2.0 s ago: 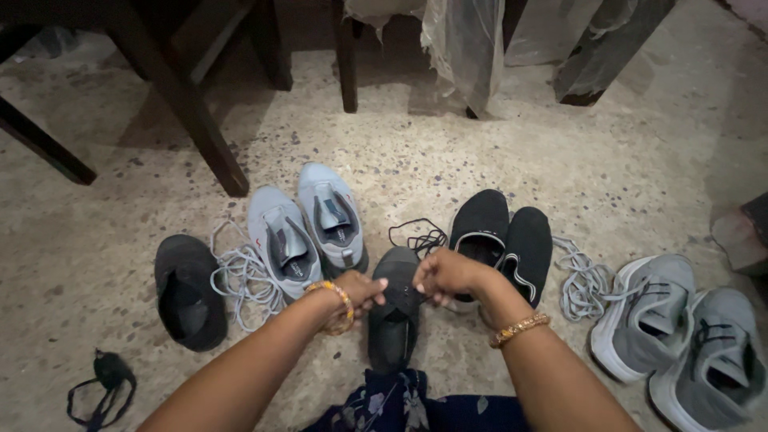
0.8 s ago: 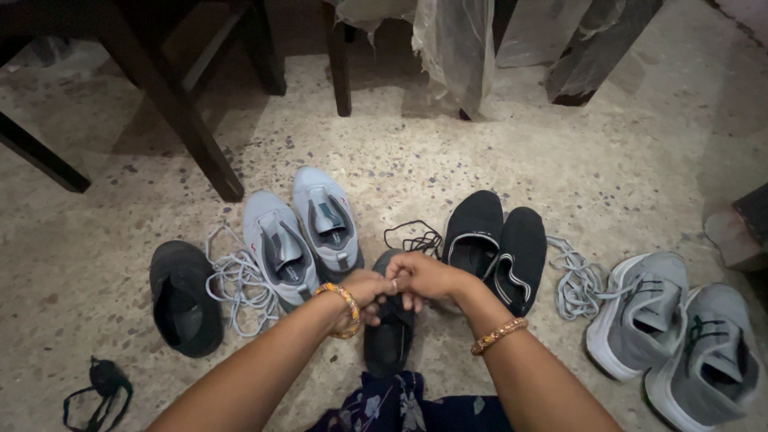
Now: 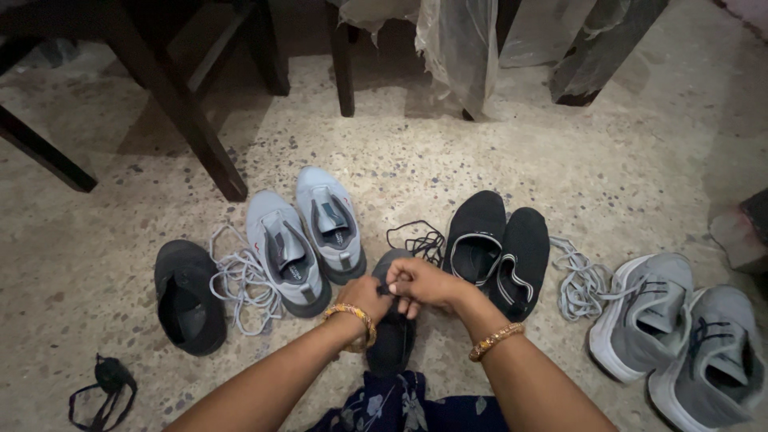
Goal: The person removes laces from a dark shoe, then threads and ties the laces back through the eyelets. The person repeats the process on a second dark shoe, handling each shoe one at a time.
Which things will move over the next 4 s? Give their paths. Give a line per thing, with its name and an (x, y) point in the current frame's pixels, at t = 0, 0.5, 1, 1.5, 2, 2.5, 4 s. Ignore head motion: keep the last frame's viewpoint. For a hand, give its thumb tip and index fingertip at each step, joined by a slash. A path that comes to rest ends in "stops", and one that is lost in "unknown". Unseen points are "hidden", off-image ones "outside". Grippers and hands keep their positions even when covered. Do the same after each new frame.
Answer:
flat black shoelace: (385, 290) (395, 301) (391, 289) (396, 290) (394, 288) (398, 300) (391, 299)
left hand: (392, 297)/(379, 293) (389, 296)/(388, 302) (402, 300)/(393, 297) (389, 292)/(384, 283) (388, 295)/(389, 278) (392, 295)/(394, 304) (349, 337)/(335, 319)
right hand: (392, 289)/(392, 286) (404, 294)/(400, 291) (396, 284)/(394, 284) (399, 289)/(392, 293) (398, 298)/(386, 286) (401, 288)/(401, 292) (423, 306)/(436, 315)

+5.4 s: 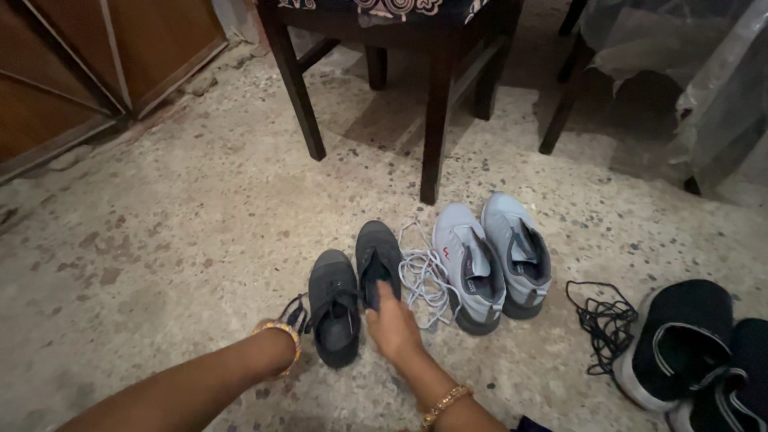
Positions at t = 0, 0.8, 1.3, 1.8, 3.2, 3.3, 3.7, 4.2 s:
dark grey canvas shoe: (378, 264) (499, 336) (579, 336) (550, 364) stops
flat black shoelace: (294, 316) hidden hidden (471, 373) (608, 297) (601, 294) (643, 299) (600, 350)
left hand: (266, 382)/(270, 370) (415, 307)/(412, 302) (536, 328)/(536, 319) (558, 312)/(567, 311) (424, 311)/(414, 313) (417, 313)/(406, 315) (437, 322)/(432, 324) (559, 293)/(564, 286)
right hand: (370, 316)/(377, 291) (542, 340)/(540, 334) (580, 360)/(589, 352) (531, 350)/(536, 332) outside outside outside (570, 310)/(550, 289)

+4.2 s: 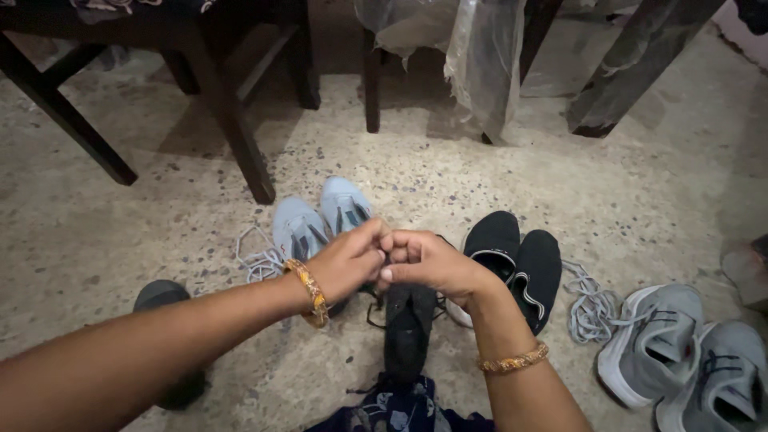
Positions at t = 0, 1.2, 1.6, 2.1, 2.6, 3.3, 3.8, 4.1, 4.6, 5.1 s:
dark grey canvas shoe: (408, 324) (408, 324) (406, 321) (409, 277) (454, 160) (573, 85) (549, 136) (481, 149) (492, 165) (487, 165)
flat black shoelace: (377, 306) (375, 325) (371, 344) (374, 339) (418, 323) (452, 284) (483, 249) (504, 225) (340, 264) (331, 265)
left hand: (378, 257)/(382, 250) (353, 360)/(356, 356) (337, 362)/(341, 361) (383, 300)/(394, 292) (453, 187)/(458, 171) (478, 155)/(487, 130) (443, 157)/(453, 132) (444, 149)/(427, 124) (478, 154)/(456, 121) (487, 151)/(456, 117)
right hand: (383, 272)/(370, 256) (429, 269)/(422, 270) (408, 319)/(432, 308) (418, 246)/(435, 243) (470, 147)/(495, 152) (519, 147)/(541, 168) (500, 209)/(523, 216) (568, 172)/(562, 122) (529, 164)/(543, 149) (522, 163)/(529, 147)

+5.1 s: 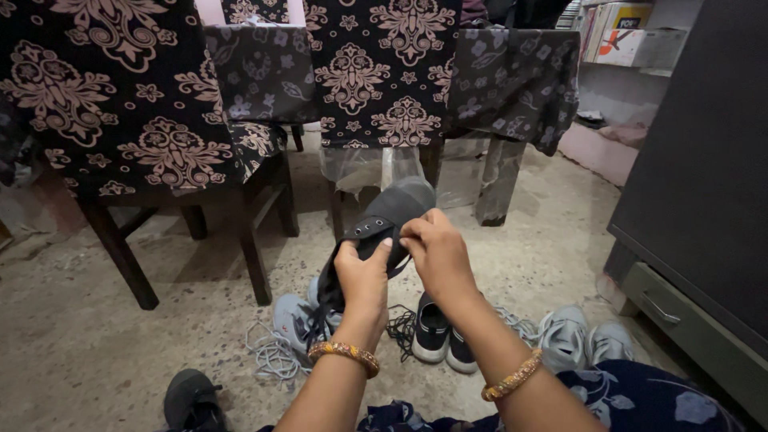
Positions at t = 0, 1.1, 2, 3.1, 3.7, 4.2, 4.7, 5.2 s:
dark grey canvas shoe: (379, 238) (365, 248) (373, 252) (379, 255) (375, 256) (375, 262) (388, 271) (395, 281)
flat black shoelace: (322, 306) (312, 320) (323, 329) (404, 278) (396, 236) (395, 239) (397, 238) (403, 252)
left hand: (390, 238)/(375, 227) (384, 248)/(372, 244) (395, 258)/(402, 246) (375, 239)/(403, 240) (372, 233)/(405, 241) (375, 233)/(406, 237) (366, 239)/(392, 254) (400, 275)/(395, 262)
right hand: (405, 240)/(406, 233) (389, 248)/(397, 238) (403, 247)/(408, 241) (407, 251)/(410, 242) (396, 238)/(402, 232) (401, 225)/(403, 222) (408, 221)/(405, 215) (414, 221)/(414, 215)

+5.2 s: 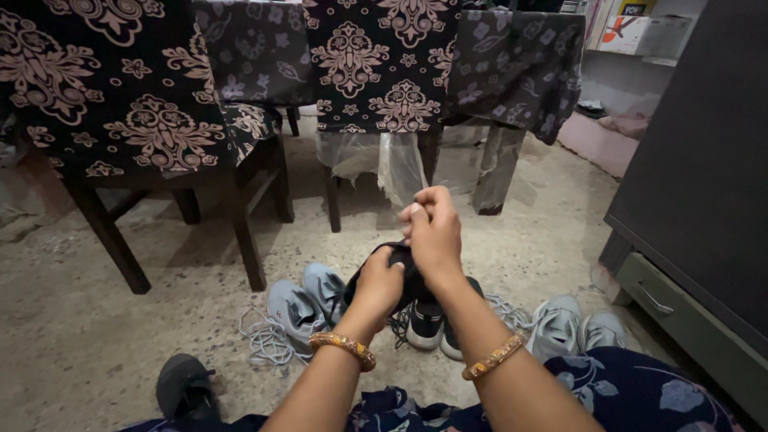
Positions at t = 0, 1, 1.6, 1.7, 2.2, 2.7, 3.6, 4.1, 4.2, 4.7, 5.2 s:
dark grey canvas shoe: (396, 266) (388, 262) (379, 246) (373, 244) (357, 249) (386, 266) (382, 226) (389, 219) (400, 213) (363, 233) (335, 248)
flat black shoelace: (404, 238) (392, 240) (387, 233) (377, 238) (384, 221) (400, 235) (399, 238) (405, 303) (417, 309) (396, 217) (403, 197)
left hand: (401, 261)/(396, 248) (400, 262)/(395, 254) (400, 250)/(385, 240) (395, 250)/(378, 243) (372, 257)/(351, 255) (395, 287)/(377, 263) (412, 260)/(398, 233) (422, 253)/(420, 222) (406, 251)/(408, 240) (317, 211)/(377, 213) (320, 228)/(321, 220)
right hand: (416, 207)/(416, 200) (401, 216)/(399, 211) (399, 209)/(399, 202) (388, 216)/(386, 209) (410, 181)/(414, 168) (422, 180)/(428, 176) (392, 233)/(401, 229) (415, 227)/(414, 216) (427, 222)/(427, 210) (392, 221)/(389, 211) (490, 139)/(482, 130)

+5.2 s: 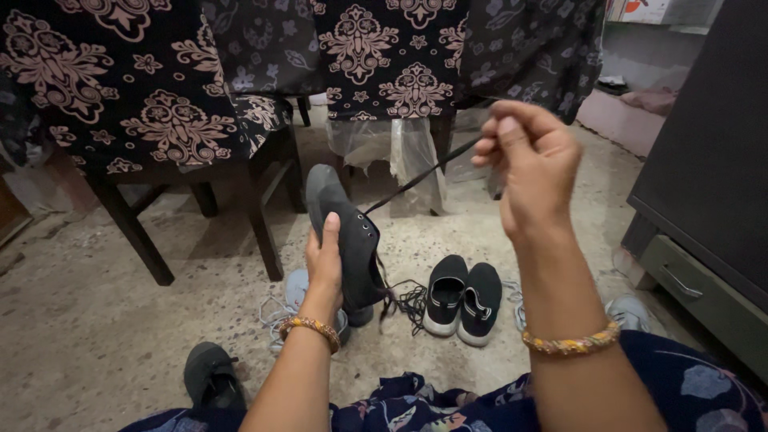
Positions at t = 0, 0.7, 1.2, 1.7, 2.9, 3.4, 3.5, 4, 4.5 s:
dark grey canvas shoe: (347, 238) (358, 227) (362, 227) (372, 227) (372, 230) (369, 227) (359, 228) (338, 222) (353, 213)
flat black shoelace: (414, 182) (393, 229) (391, 227) (416, 289) (415, 289) (402, 229) (398, 192) (452, 168) (396, 261)
left hand: (331, 217)/(332, 209) (326, 204)/(371, 209) (336, 204)/(357, 203) (352, 203)/(368, 206) (356, 203)/(376, 213) (354, 204)/(363, 202) (344, 205)/(351, 202) (320, 204)/(333, 202) (338, 197)/(341, 184)
right hand: (505, 117)/(496, 108) (388, 205)/(383, 199) (384, 215)/(382, 213) (380, 216)/(378, 217) (396, 206)/(396, 196) (401, 182)/(403, 179) (441, 150)/(441, 148) (614, 96)/(619, 97) (386, 217)/(389, 197)

